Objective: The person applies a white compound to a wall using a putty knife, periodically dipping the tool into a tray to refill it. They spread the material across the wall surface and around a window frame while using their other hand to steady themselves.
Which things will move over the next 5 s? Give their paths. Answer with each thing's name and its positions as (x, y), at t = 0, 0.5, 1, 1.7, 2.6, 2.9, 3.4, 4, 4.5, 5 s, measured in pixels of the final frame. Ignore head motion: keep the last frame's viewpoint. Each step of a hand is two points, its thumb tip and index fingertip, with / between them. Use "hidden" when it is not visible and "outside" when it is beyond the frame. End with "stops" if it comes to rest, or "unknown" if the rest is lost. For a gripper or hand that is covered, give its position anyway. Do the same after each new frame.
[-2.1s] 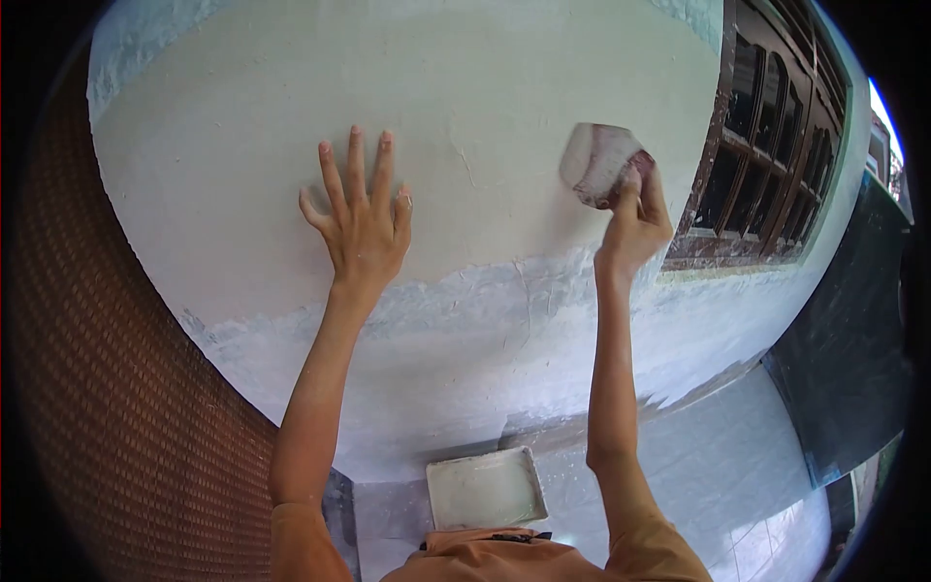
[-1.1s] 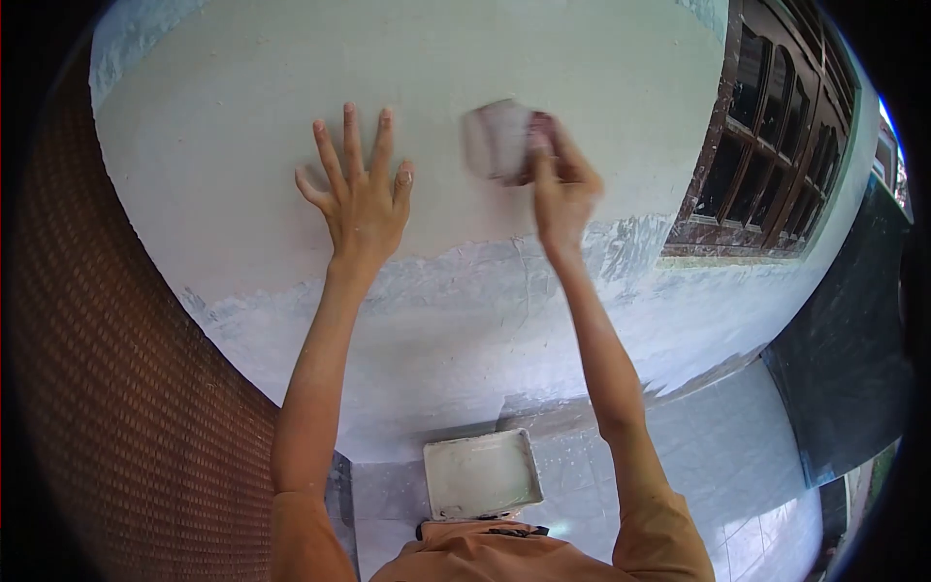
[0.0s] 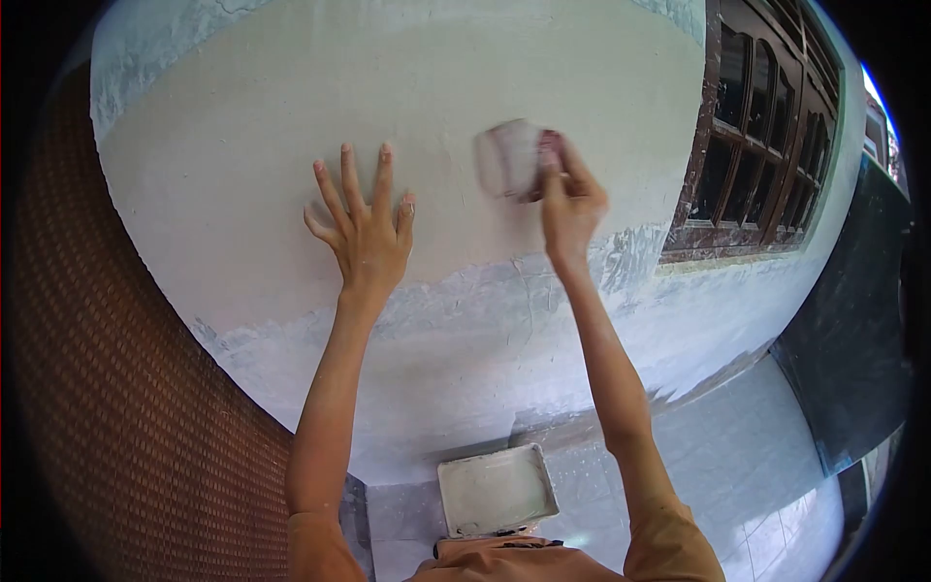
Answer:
flat reddish putty scraper: (518, 160) (579, 161) (557, 174) (567, 187) (564, 153) (512, 129) (528, 127) (627, 156) (597, 165) (536, 150)
right hand: (546, 159)/(554, 135) (602, 165)/(612, 150) (586, 183)/(596, 162) (594, 192)/(605, 174) (594, 163)/(605, 141) (550, 134)/(559, 110) (563, 128)/(575, 108) (649, 164)/(661, 152) (626, 172)/(638, 155) (574, 151)/(585, 131)

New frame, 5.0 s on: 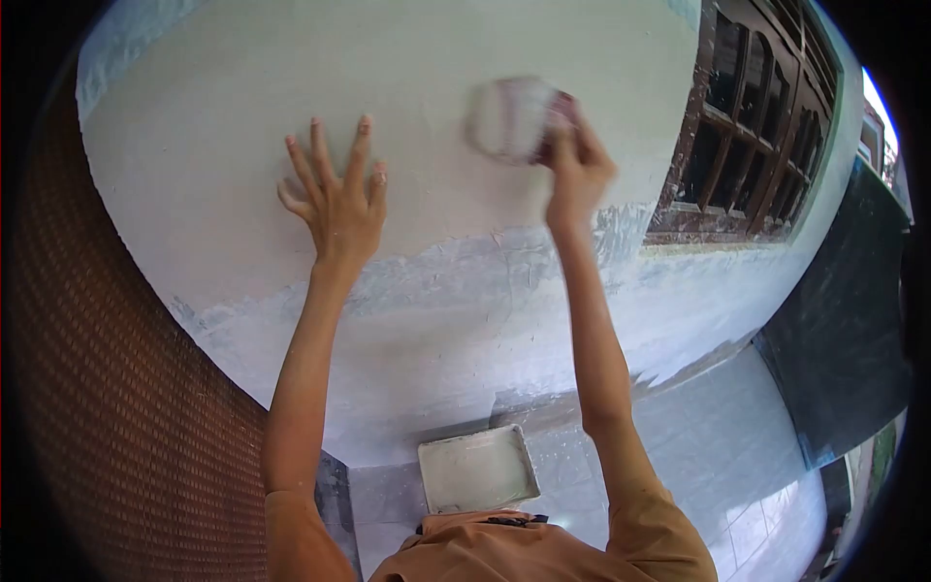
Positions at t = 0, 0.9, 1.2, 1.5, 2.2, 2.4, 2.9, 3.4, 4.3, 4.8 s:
flat reddish putty scraper: (519, 121) (487, 100) (579, 115) (530, 146) (603, 157) (483, 177) (534, 270) (456, 482) (445, 513) (435, 515)
right hand: (559, 123)/(570, 104) (526, 98)/(536, 79) (606, 122)/(616, 103) (558, 149)/(565, 131) (630, 169)/(644, 151) (522, 178)/(535, 156) (573, 275)/(582, 252) (468, 480)/(465, 472) (452, 510)/(443, 507) (444, 512)/(435, 509)

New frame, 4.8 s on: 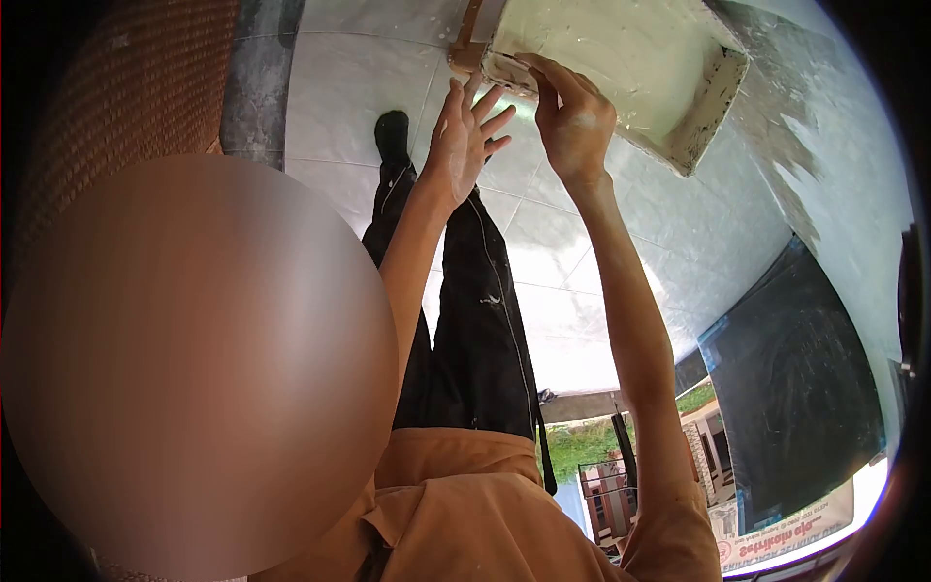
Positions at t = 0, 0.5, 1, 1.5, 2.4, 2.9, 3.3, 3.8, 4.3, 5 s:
flat reddish putty scraper: (516, 71) (518, 73) (533, 52) (619, 47) hidden hidden hidden hidden hidden hidden
left hand: (455, 76)/(479, 73) (456, 77)/(477, 74) (463, 66)/(471, 69) (445, 43)/(434, 42) unknown
right hand: (543, 78)/(529, 58) (545, 74)/(535, 57) (554, 42)/(533, 24) (655, 55)/(642, 34) unknown

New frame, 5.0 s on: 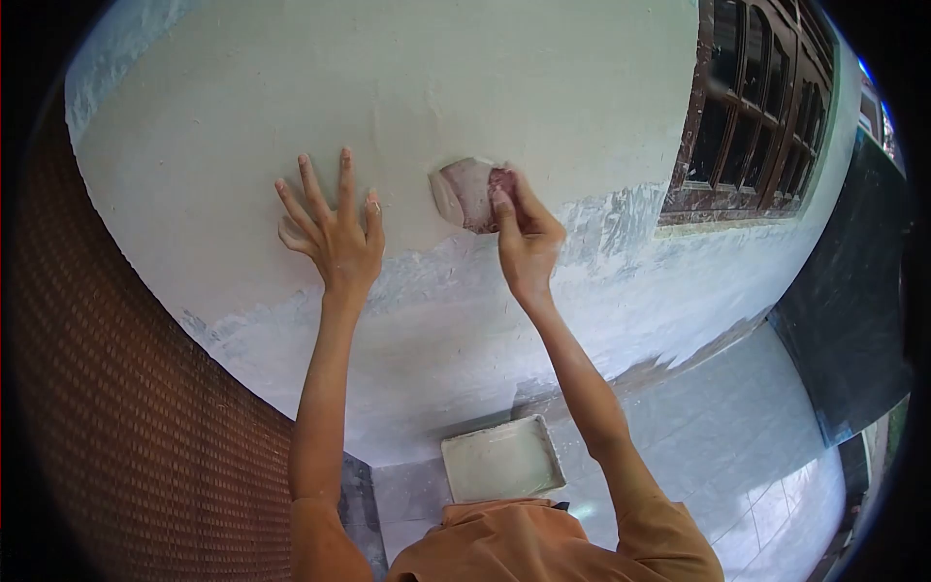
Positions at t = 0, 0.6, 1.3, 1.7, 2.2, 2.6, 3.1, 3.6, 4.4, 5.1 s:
flat reddish putty scraper: (474, 195) (591, 184) (536, 163) (543, 155) (569, 181) (590, 191) (584, 192) (559, 175) (567, 164) (498, 219)
right hand: (508, 198)/(518, 170) (602, 189)/(609, 171) (563, 164)/(572, 147) (567, 163)/(582, 145) (581, 187)/(597, 168) (613, 202)/(624, 188) (606, 201)/(619, 187) (582, 186)/(595, 170) (593, 178)/(603, 161) (525, 224)/(533, 204)

